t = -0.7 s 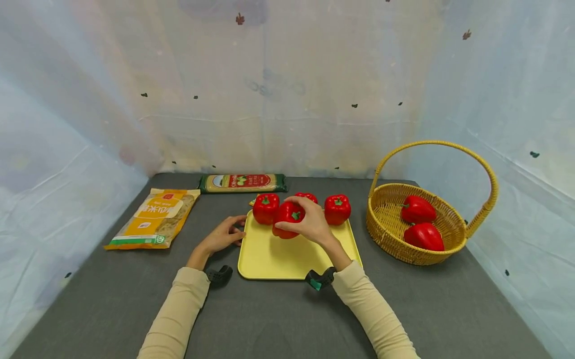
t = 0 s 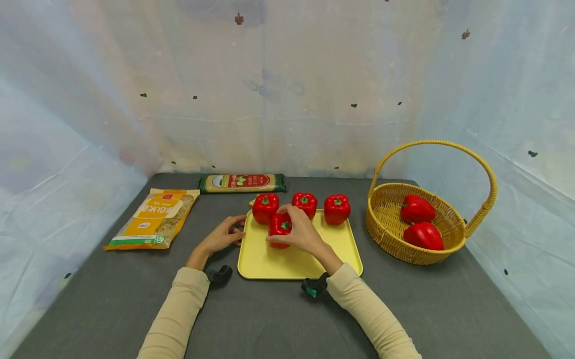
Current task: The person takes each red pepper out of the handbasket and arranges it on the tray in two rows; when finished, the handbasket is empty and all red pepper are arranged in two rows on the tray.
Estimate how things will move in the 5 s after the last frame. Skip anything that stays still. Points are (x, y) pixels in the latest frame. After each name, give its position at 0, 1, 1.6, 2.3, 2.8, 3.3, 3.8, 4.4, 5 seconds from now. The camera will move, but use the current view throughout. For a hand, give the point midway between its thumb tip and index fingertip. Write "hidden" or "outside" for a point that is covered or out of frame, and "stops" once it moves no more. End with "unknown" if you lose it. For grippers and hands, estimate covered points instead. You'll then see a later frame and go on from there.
red bell pepper: (281, 230) (271, 231) (261, 231) stops
right hand: (269, 226) (268, 229) (259, 228) (258, 227) (266, 224) (302, 208) (377, 186) (407, 184) (413, 196)

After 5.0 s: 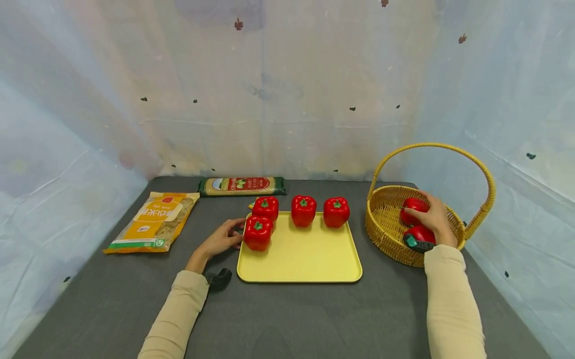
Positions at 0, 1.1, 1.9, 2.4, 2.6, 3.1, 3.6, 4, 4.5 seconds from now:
red bell pepper: (415, 211) (413, 209) (397, 193) (376, 194) (365, 195) (330, 212) (309, 229) stops
right hand: (412, 199) (412, 201) (403, 189) (382, 192) (369, 194) (330, 212) (310, 227) stops

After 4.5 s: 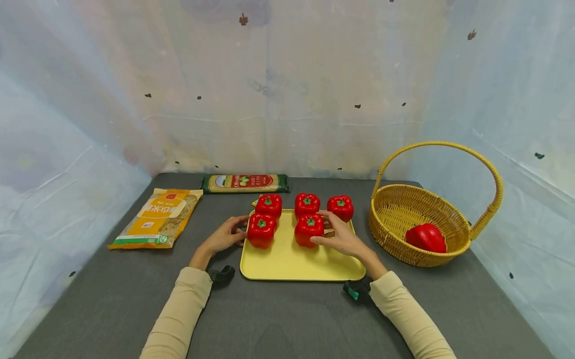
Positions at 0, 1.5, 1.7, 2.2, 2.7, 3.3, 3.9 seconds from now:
right hand: (310, 225) (323, 221) (345, 212) (398, 193) (415, 199) (416, 216) (414, 227)

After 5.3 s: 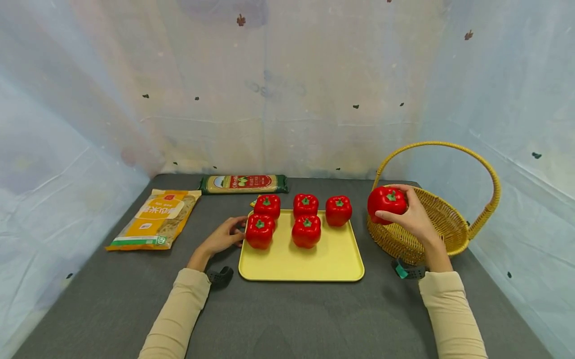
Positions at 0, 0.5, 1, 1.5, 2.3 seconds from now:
red bell pepper: (387, 204) (360, 221) (346, 230) stops
right hand: (383, 199) (353, 219) (340, 226) (339, 228) (344, 232)

